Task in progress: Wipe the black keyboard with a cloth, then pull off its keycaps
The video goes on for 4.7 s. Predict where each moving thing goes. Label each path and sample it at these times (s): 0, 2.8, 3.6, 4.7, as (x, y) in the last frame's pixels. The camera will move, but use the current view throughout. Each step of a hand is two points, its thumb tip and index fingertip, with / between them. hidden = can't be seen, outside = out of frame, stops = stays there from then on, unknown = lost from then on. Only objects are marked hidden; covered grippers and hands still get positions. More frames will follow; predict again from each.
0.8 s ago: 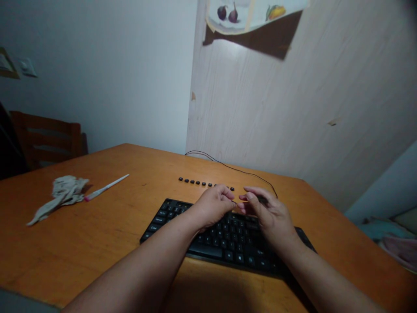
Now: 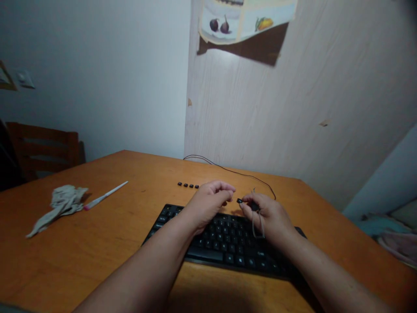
wire keycap puller with black handle: (255, 207) (260, 206) (265, 197) (243, 192)
black keycap: (240, 201) hidden (253, 193) (238, 192)
right hand: (244, 206)/(243, 204) (247, 204)/(247, 202) (254, 199)/(254, 198) (240, 194)/(239, 192)

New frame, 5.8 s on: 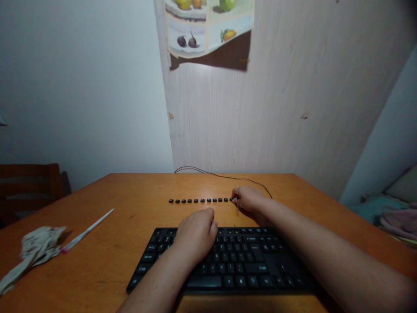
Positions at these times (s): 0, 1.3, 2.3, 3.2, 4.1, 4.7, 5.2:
wire keycap puller with black handle: (237, 198) (249, 186) (259, 210) (253, 215) (254, 215) (263, 204) (257, 211)
black keycap: hidden hidden hidden hidden hidden (243, 221) (233, 222)
left hand: (214, 221)/(211, 226) (214, 223)/(212, 227) (215, 223)/(212, 228) (216, 226)/(214, 228) (217, 227)/(217, 233) (219, 226)/(218, 228) (241, 225)/(235, 225)
right hand: (234, 201)/(234, 199) (239, 188)/(239, 190) (246, 213)/(249, 215) (242, 215)/(246, 223) (246, 216)/(250, 224) (249, 203)/(255, 212) (241, 210)/(244, 216)

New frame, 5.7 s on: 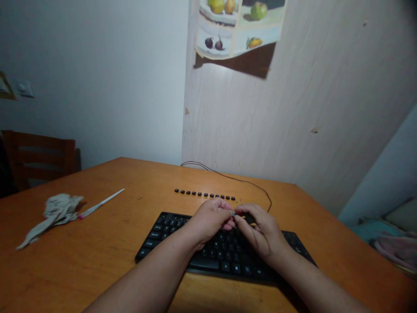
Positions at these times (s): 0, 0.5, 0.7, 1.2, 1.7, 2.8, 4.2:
wire keycap puller with black handle: (249, 218) (255, 205) (255, 197) (246, 197) (246, 198) (273, 204) (254, 217)
black keycap: (234, 217) (243, 203) (244, 199) (239, 199) stops
left hand: (234, 215)/(232, 212) (224, 213)/(224, 209) (219, 212)/(221, 212) (218, 215)/(219, 216) (218, 215)/(219, 217) (219, 217)/(220, 219) (220, 220)/(221, 222)
right hand: (239, 218)/(235, 213) (245, 207)/(243, 206) (246, 201)/(246, 202) (240, 200)/(240, 199) (240, 201)/(239, 200) (257, 203)/(264, 206) (246, 216)/(249, 222)

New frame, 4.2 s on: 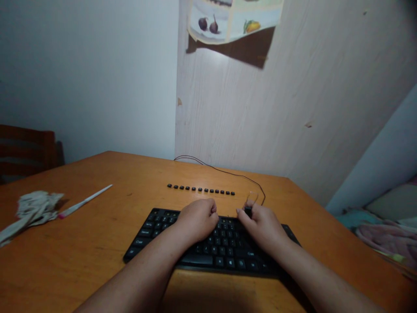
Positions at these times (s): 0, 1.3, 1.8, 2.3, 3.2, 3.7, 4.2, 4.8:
wire keycap puller with black handle: (248, 211) (257, 208) (242, 222) (263, 189) (246, 193) stops
black keycap: hidden (229, 212) (229, 219) (252, 188) (238, 193) stops
left hand: (214, 215)/(215, 216) (231, 222)/(230, 215) (228, 219)/(226, 210) (221, 201)/(218, 197) (212, 191)/(211, 194) stops
right hand: (240, 210)/(243, 216) (242, 204)/(241, 210) (232, 225)/(229, 219) (254, 192)/(252, 191) (240, 196)/(239, 195) stops

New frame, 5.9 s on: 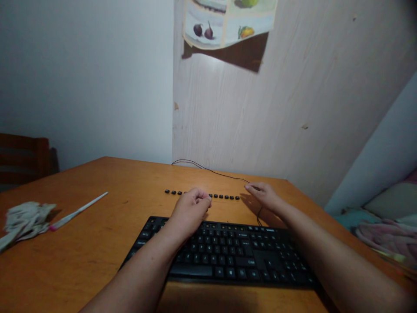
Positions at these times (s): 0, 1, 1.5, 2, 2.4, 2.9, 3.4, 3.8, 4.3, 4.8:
wire keycap puller with black handle: (257, 189) (275, 209) (254, 218) (261, 215) (270, 209) (264, 212) (260, 214) stops
left hand: (212, 198)/(210, 202) (223, 219)/(221, 223) (242, 229)/(241, 234) (243, 232)/(238, 237) (228, 222)/(229, 224) (225, 227)/(227, 227) (226, 227)/(227, 228) (226, 229)/(228, 228) (226, 229)/(228, 230) (229, 231)/(229, 231)
right hand: (247, 188)/(244, 191) (271, 199)/(268, 203) (257, 209)/(248, 212) (248, 212)/(252, 219) (256, 206)/(260, 215) (253, 210)/(258, 219) (250, 213)/(255, 221) (250, 213)/(254, 220) (249, 215)/(251, 221) (249, 216)/(252, 220)

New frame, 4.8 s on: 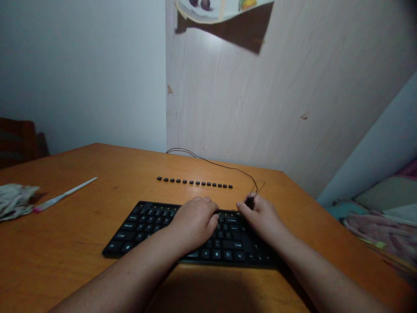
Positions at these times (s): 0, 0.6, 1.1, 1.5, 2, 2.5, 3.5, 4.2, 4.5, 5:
wire keycap puller with black handle: (250, 203) (254, 199) (253, 201) (260, 194) (257, 198) (254, 200) (239, 215) (257, 184) (247, 186) (245, 187)
black keycap: hidden hidden hidden (241, 207) (232, 210) (229, 208) (226, 210) (247, 185) (238, 187) (237, 188)
left hand: (218, 217)/(219, 217) (222, 220)/(222, 216) (222, 220)/(222, 217) (224, 220)/(223, 217) (233, 216)/(231, 208) (231, 211)/(226, 207) (224, 211)/(223, 208) (217, 213)/(219, 206) (217, 215)/(219, 209) (217, 217)/(219, 212)
right hand: (240, 203)/(242, 207) (244, 202)/(246, 207) (244, 202)/(248, 209) (246, 194)/(250, 202) (240, 196)/(246, 205) (236, 197)/(241, 207) (230, 217)/(226, 213) (250, 187)/(248, 188) (242, 188)/(240, 188) (239, 188)/(238, 187)

